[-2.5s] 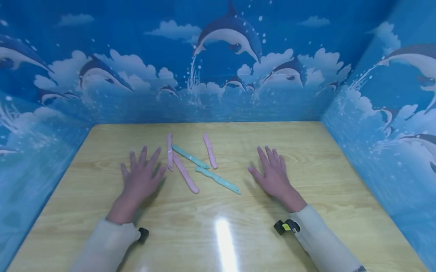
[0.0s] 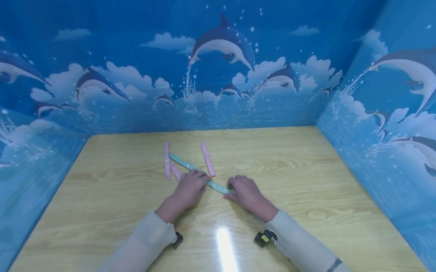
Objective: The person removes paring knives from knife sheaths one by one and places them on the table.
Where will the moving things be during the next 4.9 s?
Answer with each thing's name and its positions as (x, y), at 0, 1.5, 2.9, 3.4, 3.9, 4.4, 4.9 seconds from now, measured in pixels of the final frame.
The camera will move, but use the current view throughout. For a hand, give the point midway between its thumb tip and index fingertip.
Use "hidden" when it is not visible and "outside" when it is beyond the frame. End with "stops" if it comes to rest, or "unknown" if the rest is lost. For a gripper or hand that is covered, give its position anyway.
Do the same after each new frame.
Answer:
green paring knife with white blade: (212, 184) (212, 179) (211, 185) (218, 192) (216, 192) (214, 198) (210, 196)
green knife sheath: (223, 190) (231, 178) (223, 166) (217, 169) (215, 170) (211, 174) (207, 171)
left hand: (208, 184) (206, 181) (212, 187) (220, 199) (219, 198) (215, 188) (211, 184)
right hand: (225, 194) (229, 180) (226, 154) (214, 157) (209, 160) (207, 165) (216, 164)

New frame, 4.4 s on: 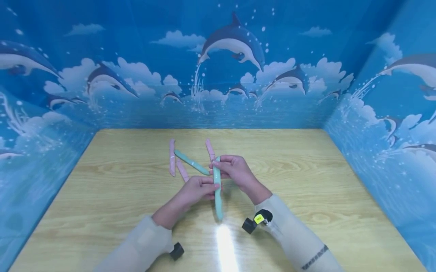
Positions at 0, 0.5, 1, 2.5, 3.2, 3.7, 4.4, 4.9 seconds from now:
green paring knife with white blade: (218, 196) (214, 194) (214, 186) (227, 179) stops
green knife sheath: (217, 172) (213, 169) (211, 160) (205, 180) (207, 180) (209, 180) (212, 182) (213, 181)
left hand: (219, 186) (215, 182) (214, 173) (203, 181) (207, 178) (207, 181) (211, 183) (212, 182)
right hand: (212, 163) (221, 163) (219, 187) (235, 176) (234, 176) (233, 177) (227, 181) (226, 182)

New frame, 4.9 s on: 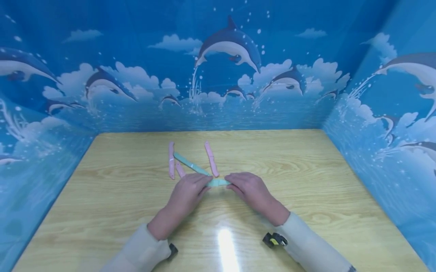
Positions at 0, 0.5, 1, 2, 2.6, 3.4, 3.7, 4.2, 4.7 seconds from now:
green paring knife with white blade: (224, 182) (225, 184) (225, 184) (226, 185) (228, 186) (233, 184) (235, 182) stops
green knife sheath: (213, 183) (213, 184) (211, 185) (209, 185) (208, 186) (205, 184) (201, 183) (200, 187) (203, 184)
left hand: (211, 184) (210, 184) (209, 186) (206, 187) (205, 187) (201, 186) (197, 185) (201, 190) (202, 186)
right hand: (225, 184) (226, 185) (229, 186) (230, 187) (233, 187) (238, 186) stops

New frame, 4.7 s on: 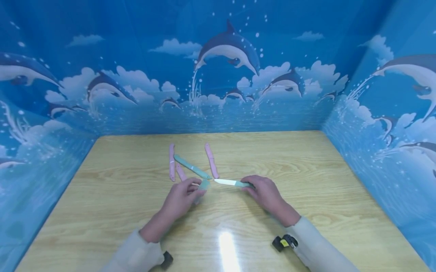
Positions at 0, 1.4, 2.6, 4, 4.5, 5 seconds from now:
green paring knife with white blade: (238, 184) (243, 177) (241, 175) (262, 165) stops
green knife sheath: (204, 186) (202, 193) (209, 188) (249, 173) stops
left hand: (203, 188) (203, 190) (210, 181) (247, 172) (248, 174) (246, 166)
right hand: (241, 186) (239, 184) (239, 180) (265, 164) stops

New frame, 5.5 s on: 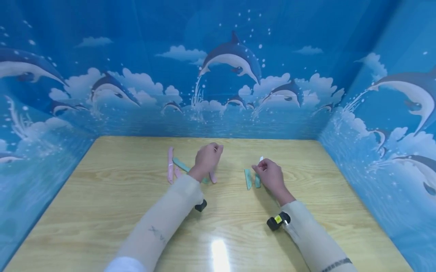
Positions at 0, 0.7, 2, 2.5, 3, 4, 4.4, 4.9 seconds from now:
pink paring knife with white blade: (213, 176) (213, 176) (213, 168) (217, 172) (221, 192) (220, 201) (227, 194) (229, 188)
pink knife sheath: (207, 156) (207, 156) (212, 151) (216, 151) (222, 167) (217, 177) (209, 182) (205, 188)
left hand: (221, 148) (205, 155) (210, 165) (217, 166) (220, 183) (216, 177) (205, 180) (202, 189)
right hand: (255, 167) (219, 170) (213, 176) (215, 181) (216, 201) (217, 210) (230, 200) (236, 188)

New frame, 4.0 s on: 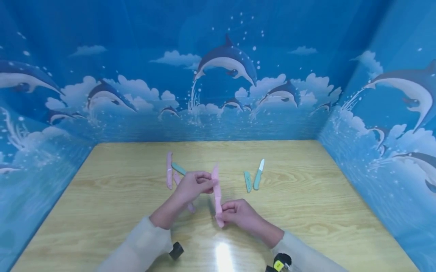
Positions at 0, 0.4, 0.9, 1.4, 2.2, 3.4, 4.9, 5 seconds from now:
pink paring knife with white blade: (218, 206) (225, 199) (227, 192) (228, 192) (226, 196) stops
pink knife sheath: (216, 181) (208, 187) (204, 193) (206, 194) (209, 197) (211, 197) (208, 198) (207, 198)
left hand: (215, 181) (204, 185) (201, 194) (205, 195) (207, 198) (208, 198) (205, 200) (204, 200)
right hand: (216, 215) (229, 204) (236, 192) (236, 192) (233, 191) (229, 196) (232, 197) (233, 198)

